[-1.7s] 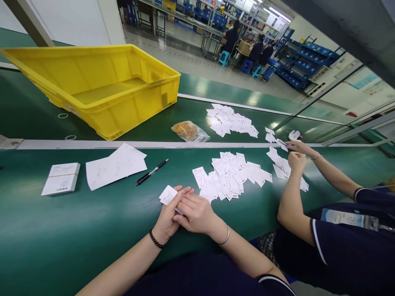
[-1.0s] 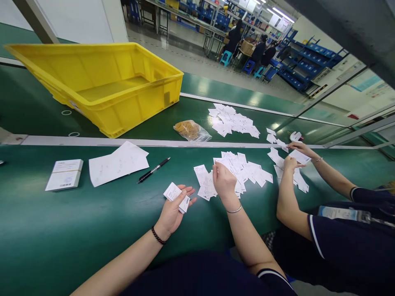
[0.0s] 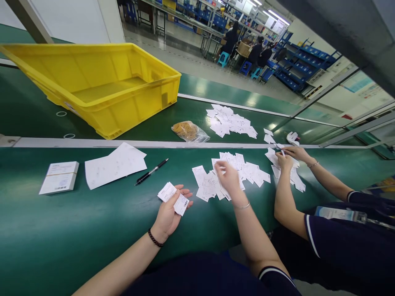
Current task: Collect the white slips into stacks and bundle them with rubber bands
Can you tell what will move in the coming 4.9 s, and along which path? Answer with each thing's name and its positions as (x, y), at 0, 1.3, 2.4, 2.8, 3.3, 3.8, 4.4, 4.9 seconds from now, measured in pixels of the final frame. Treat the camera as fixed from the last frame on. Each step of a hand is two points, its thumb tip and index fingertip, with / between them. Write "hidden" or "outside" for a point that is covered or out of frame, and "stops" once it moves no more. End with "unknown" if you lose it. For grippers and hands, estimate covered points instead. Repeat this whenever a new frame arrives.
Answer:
stack of white slips: (173, 198) (178, 199) (183, 201) (190, 202) (180, 200) stops
white slip: hidden hidden hidden hidden (241, 185) (197, 200) hidden hidden
white slip: hidden hidden hidden hidden hidden hidden (241, 182) (219, 193)
left hand: (180, 190)/(181, 187) (193, 201)/(186, 192) (197, 206)/(190, 195) (197, 212)/(190, 190) (185, 201)/(187, 185) (194, 203)/(192, 194) (192, 200)/(191, 193) (188, 196)/(189, 191)
right hand: (216, 167)/(214, 161) (231, 171)/(229, 173) (187, 199)/(189, 184) (190, 209)/(189, 183) (238, 188)/(243, 183) (205, 195)/(203, 201) (238, 188)/(242, 185) (215, 190)/(215, 185)

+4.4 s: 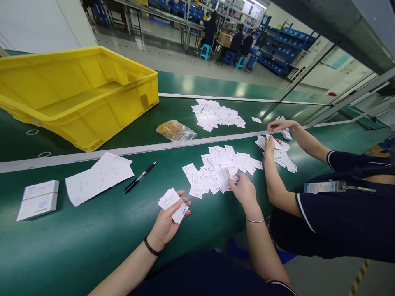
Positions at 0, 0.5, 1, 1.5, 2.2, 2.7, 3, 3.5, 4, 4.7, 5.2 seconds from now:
white slip: (233, 173) (211, 189) hidden hidden hidden hidden hidden hidden hidden hidden hidden
left hand: (183, 199)/(183, 193) (180, 196)/(181, 191) (182, 198)/(180, 192) (183, 198)/(183, 194) (183, 198)/(184, 194) (176, 194)/(178, 192) (178, 196)/(179, 191) (181, 196)/(182, 192) (180, 197)/(181, 193) (179, 200)/(174, 190) (180, 199)/(181, 189)
right hand: (231, 180)/(235, 176) (207, 186)/(207, 181) (228, 176)/(236, 171) (193, 196)/(190, 197) (195, 191)/(198, 188) (207, 171)/(205, 172) (228, 160)/(230, 155) (199, 178)/(196, 181) (218, 159)/(223, 160) (223, 189)/(233, 179) (229, 182)/(230, 182)

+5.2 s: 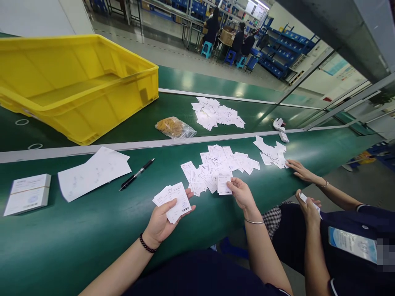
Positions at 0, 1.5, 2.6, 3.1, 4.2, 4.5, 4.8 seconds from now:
white slip: hidden hidden hidden (225, 175) (196, 189) hidden hidden
left hand: (178, 197)/(179, 187) (184, 200)/(184, 191) (186, 203)/(185, 193) (183, 197)/(182, 192) (186, 201)/(183, 193) (181, 199)/(181, 190) (184, 200)/(182, 194)
right hand: (227, 182)/(228, 181) (224, 183)/(232, 178) (196, 199)/(201, 201) (222, 176)/(231, 171) (201, 185)/(200, 189) (209, 181)/(214, 178) (220, 178)/(223, 180)

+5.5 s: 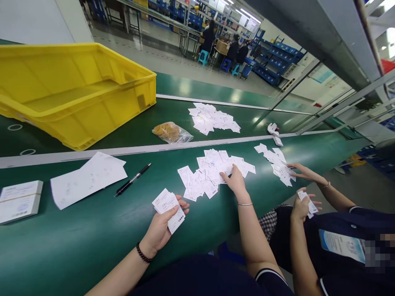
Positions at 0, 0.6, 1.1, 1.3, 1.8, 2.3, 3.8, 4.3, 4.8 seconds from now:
left hand: (180, 203)/(179, 197) (180, 203)/(181, 198) (180, 204)/(180, 197) (180, 203)/(181, 198) (176, 202)/(177, 193) (173, 199)/(176, 195) (177, 204)/(174, 194) (188, 214)/(178, 197) (176, 206)/(175, 188)
right hand: (222, 172)/(233, 164) (185, 225)/(180, 221) (221, 171)/(225, 167) (220, 180)/(214, 173) (204, 164)/(209, 152) (182, 211)/(176, 209) (210, 173)/(209, 174) (187, 200)/(186, 206) (211, 178)/(215, 167)

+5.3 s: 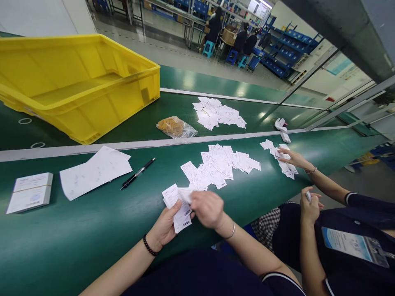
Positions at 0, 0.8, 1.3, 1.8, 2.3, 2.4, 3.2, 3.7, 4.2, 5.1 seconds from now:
stack of white slips: (177, 207) (175, 204) (173, 203) (172, 203) stops
left hand: (185, 199)/(187, 196) (188, 202)/(184, 193) (184, 202)/(180, 191) (180, 196)/(178, 189) (179, 196)/(176, 188) (180, 196)/(177, 189) (176, 193)/(174, 187) (176, 194)/(175, 187) (178, 196)/(176, 187) (179, 196)/(178, 189)
right hand: (195, 205)/(191, 204) (200, 201)/(206, 193) (210, 179)/(213, 168) (188, 190)/(187, 191) (205, 176)/(207, 174) (202, 178)/(205, 178) (196, 166)/(197, 165) (206, 167)/(207, 166) (191, 181)/(192, 189) (206, 177)/(203, 163)

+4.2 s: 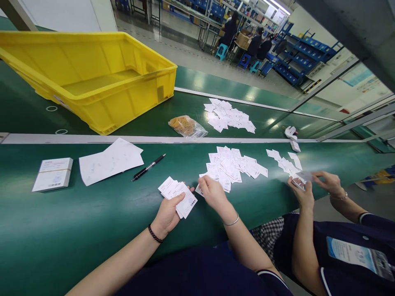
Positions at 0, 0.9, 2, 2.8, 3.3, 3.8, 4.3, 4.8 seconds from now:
stack of white slips: (178, 197) (177, 198) (178, 196) (180, 200) (184, 207) (180, 198) (176, 196) (175, 195)
left hand: (186, 192)/(184, 184) (187, 192)/(185, 186) (189, 197)/(189, 188) (188, 194)/(189, 186) (190, 200)/(198, 196) (191, 197)/(188, 185) (182, 190)/(182, 182) (183, 190)/(180, 182)
right hand: (198, 179)/(199, 187) (212, 178)/(210, 163) (214, 186)/(214, 181) (213, 196)/(212, 174) (210, 186)/(204, 172) (209, 174)/(211, 174) (200, 183)/(208, 169) (202, 183)/(194, 166)

